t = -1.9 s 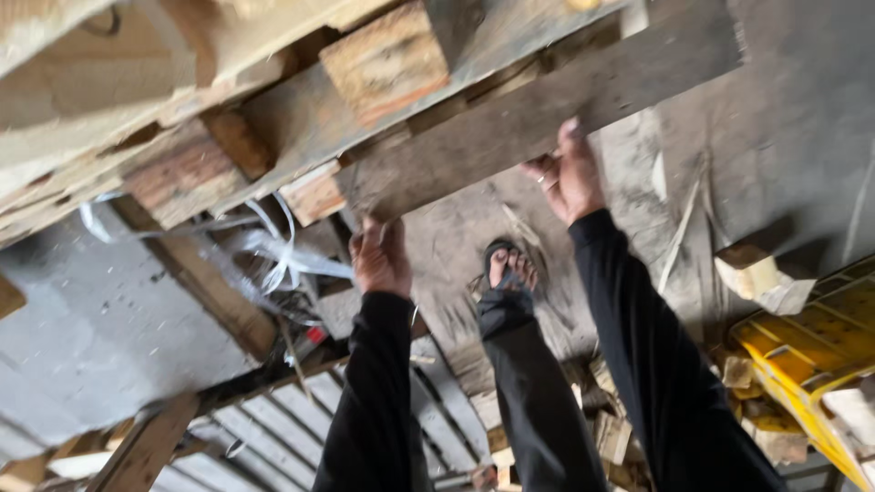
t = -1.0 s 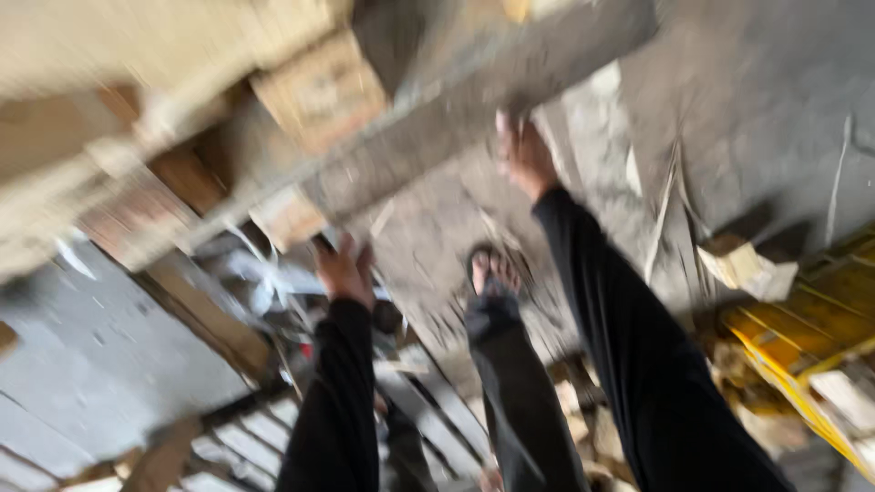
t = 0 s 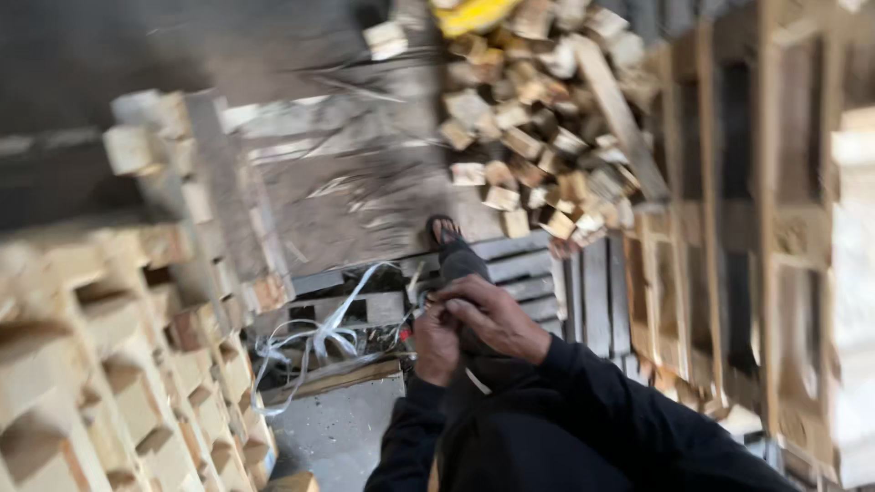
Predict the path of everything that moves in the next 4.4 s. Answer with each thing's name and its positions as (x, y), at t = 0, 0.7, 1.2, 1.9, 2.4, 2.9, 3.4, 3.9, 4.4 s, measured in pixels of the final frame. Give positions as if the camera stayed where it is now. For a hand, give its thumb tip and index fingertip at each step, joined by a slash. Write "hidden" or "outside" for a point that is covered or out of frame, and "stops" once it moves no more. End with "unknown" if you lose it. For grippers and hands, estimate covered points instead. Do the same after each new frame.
wooden block with an orange knot: hidden (536, 83) (536, 83) (533, 82) (529, 126) (650, 187) (674, 215) (684, 211) (685, 207)
pale wooden block with a stamp: hidden (574, 144) (574, 144) (573, 140) (561, 158) (652, 229) (663, 258) (669, 262) (671, 251)
left hand: (458, 302)/(462, 295) (582, 301)/(574, 291) (555, 179)/(534, 163) (583, 56)/(557, 23) (557, 79)/(564, 107) (705, 168)/(683, 151) (746, 185)/(723, 184) (754, 185)/(731, 179) (763, 185)/(727, 170)
right hand: (454, 304)/(442, 296) (585, 271)/(570, 267) (572, 178)/(565, 179) (593, 101)/(611, 136) (605, 133)/(580, 129) (701, 217)/(700, 216) (713, 253)/(710, 249) (713, 257)/(721, 260) (719, 235)/(725, 247)

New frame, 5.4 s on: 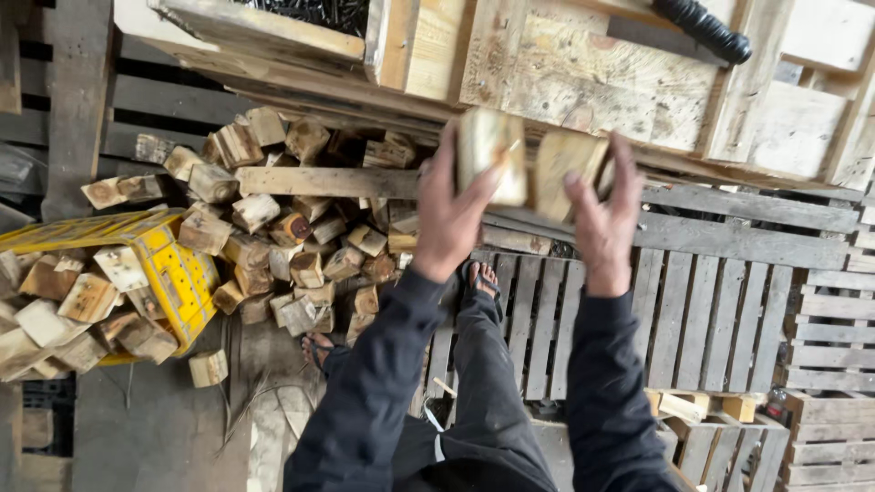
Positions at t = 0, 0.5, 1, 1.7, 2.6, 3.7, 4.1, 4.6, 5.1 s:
wooden block with an orange knot: (491, 157) hidden hidden hidden hidden (585, 35) stops
pale wooden block with a stamp: (570, 176) hidden hidden hidden hidden (653, 69) stops
wooden block with reddish-brown grain: (208, 368) (208, 368) (208, 368) (208, 368) (236, 352) (436, 231) (725, 163) (669, 93) (705, 76)
left hand: (507, 149)/(477, 86) (501, 200)/(483, 175) (346, 355)/(340, 349) (238, 347)/(220, 361) (212, 363)/(225, 344) (401, 223)/(367, 177) (608, 163)/(637, 22) (593, 147)/(640, 29) (628, 142)/(680, 2)

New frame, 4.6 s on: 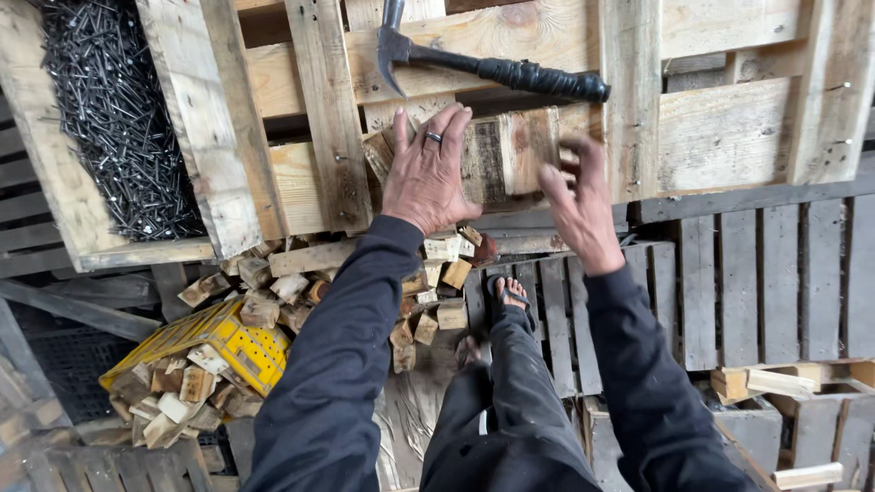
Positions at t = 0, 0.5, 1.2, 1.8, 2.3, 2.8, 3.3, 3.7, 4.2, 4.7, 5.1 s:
wooden block with an orange knot: (387, 150) (387, 150) (389, 142) (391, 141) (384, 144) (387, 180) (438, 204) (680, 116) (699, 76) (680, 170) (763, 135)
wooden block with reddish-brown grain: (530, 150) (531, 150) outside outside stops
claw hammer with black handle: (481, 67) (481, 67) (481, 67) (435, 49) (605, 99) (779, 207) (779, 212) (793, 236) (791, 240) (774, 284) (796, 274)
left hand: (481, 215)/(467, 105) (500, 214)/(478, 84) (417, 124)/(348, 79) (397, 141)/(349, 97) (356, 133)/(335, 113) (393, 181)/(327, 198) (428, 244)/(445, 198) (708, 150)/(652, 85) (739, 89)/(656, 63) (701, 204)/(662, 141) (779, 170)/(775, 77)
right hand: (529, 173)/(567, 120) (497, 153)/(559, 53) outside (506, 91)/(509, 34) (617, 172)/(646, 160) (745, 236)/(752, 254) (737, 244)/(748, 258) (743, 263)/(745, 280) (739, 255)/(732, 282) (735, 310)/(728, 334) (750, 297)/(737, 309)

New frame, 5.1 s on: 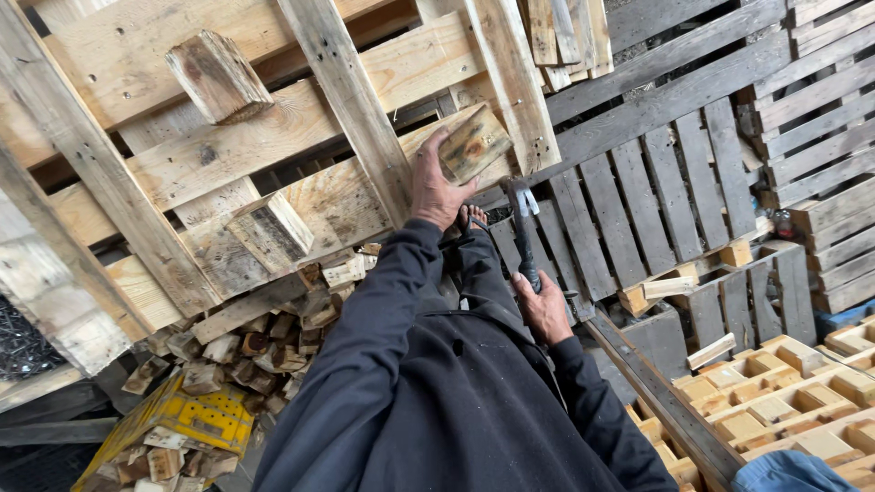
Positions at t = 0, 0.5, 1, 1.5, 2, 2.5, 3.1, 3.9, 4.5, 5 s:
wooden block with an orange knot: (473, 145) (478, 141) (482, 136) (485, 137) (483, 137) (495, 130) (466, 157) (466, 156) (486, 155) (484, 154)
claw hammer with black handle: (524, 243) (618, 298) (666, 313) (596, 227) (520, 112) (586, 256) (618, 213) (513, 191) (556, 216) (687, 274)
left hand: (490, 170)/(449, 109) (491, 172)/(453, 108) (490, 175)/(449, 106) (491, 173)/(452, 106) (494, 160)/(454, 101) (503, 174)/(475, 99) (488, 183)/(436, 143) (485, 178)/(430, 142) (434, 142)/(488, 166) (494, 192)/(455, 132)
right hand: (507, 266)/(510, 274) (539, 278)/(545, 266) (559, 267)/(567, 245) (543, 244)/(546, 240) (527, 179)/(534, 193) (578, 299)/(573, 304) (596, 271)/(583, 263) (526, 235)/(536, 247) (547, 251)/(548, 265) (580, 260)/(568, 264)

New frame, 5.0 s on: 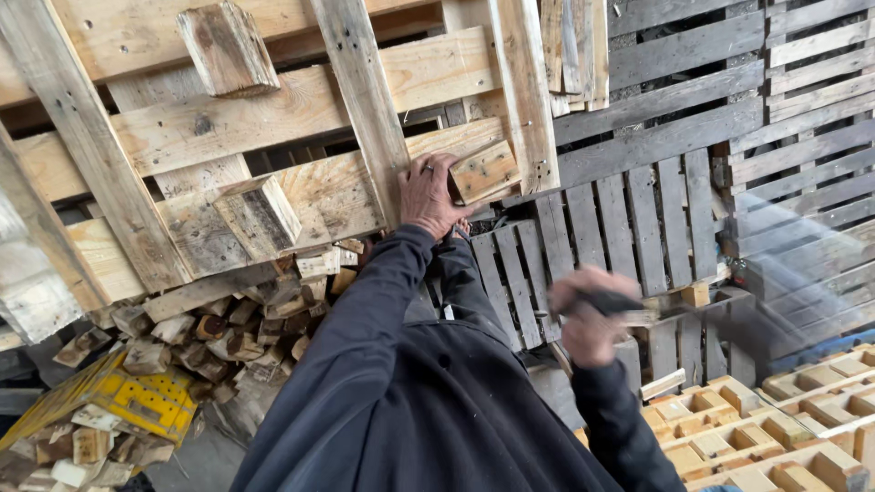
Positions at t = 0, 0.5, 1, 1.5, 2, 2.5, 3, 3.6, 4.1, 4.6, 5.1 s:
wooden block with an orange knot: (484, 172) (482, 174) (484, 172) (447, 76) (393, 31) stops
wooden block with reddish-brown grain: (228, 49) (228, 49) (228, 49) (228, 49) (212, 43) (358, 122) (432, 124) (408, 9) (407, 21) (410, 15) (389, 1)
claw hammer with black handle: (670, 314) (556, 263) (529, 234) (533, 217) (471, 218) (474, 225) (497, 240) (493, 243) (491, 245) (495, 241) (495, 233)
left hand: (489, 210)/(460, 146) (486, 205)/(460, 148) (491, 208)/(460, 145) (462, 99)/(401, 36) (192, 42)/(228, 39) (361, 151)/(337, 111) (395, 122)/(417, 137) (433, 49)/outside (423, 67)/outside (436, 55)/outside (289, 244)/(208, 239)
right hand: (569, 288)/(556, 290) (532, 282)/(534, 294) (519, 272)/(524, 289) (521, 253)/(515, 268) (455, 235)/(464, 253) (465, 244)/(466, 268) (481, 254)/(483, 274) (473, 255)/(475, 275) (474, 259)/(476, 277) (474, 254)/(477, 270) (476, 244)/(478, 265)

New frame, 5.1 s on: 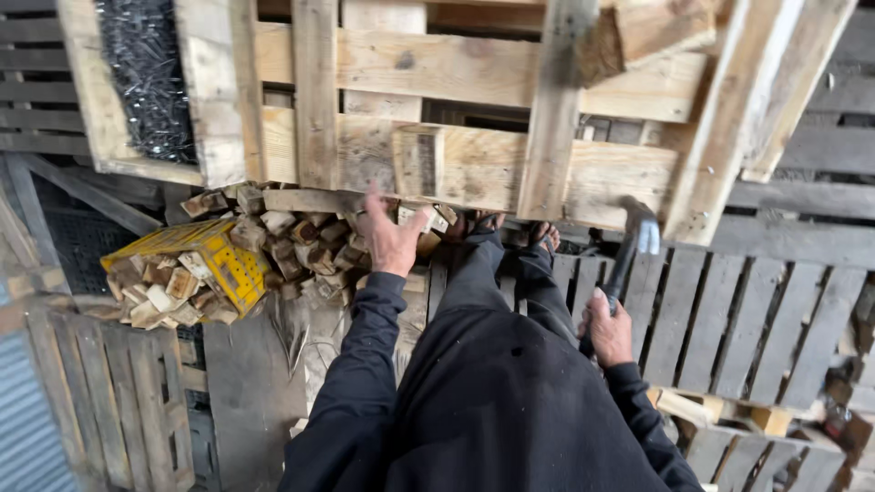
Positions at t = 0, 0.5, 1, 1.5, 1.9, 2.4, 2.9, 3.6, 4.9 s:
pale wooden block with a stamp: (418, 160) (405, 156) (460, 179) (426, 181) (427, 176) (424, 176) (424, 177) hidden (336, 138)
wooden block with reddish-brown grain: (663, 27) (663, 27) (663, 27) (663, 27) (663, 27) (663, 27) (663, 27) (663, 27) (642, 12)
claw hammer with black handle: (619, 273) (614, 269) (610, 270) (507, 233) (573, 278) (575, 270) (524, 232) (565, 209) (624, 152)
left hand: (428, 204)/(366, 172) (374, 154)/(431, 151) (425, 164)/(453, 176) (395, 193)/(372, 177) (449, 200)/(403, 151) (448, 199)/(403, 150) (444, 201)/(400, 150) (386, 168)/(335, 111) (344, 161)/(319, 95)
right hand: (596, 276)/(586, 296) (590, 271)/(584, 293) (592, 277)/(580, 297) (503, 269)/(511, 278) (517, 279)/(524, 262) (512, 267)/(522, 258) (496, 271)/(500, 267) (572, 244)/(570, 251) (639, 51)/outside

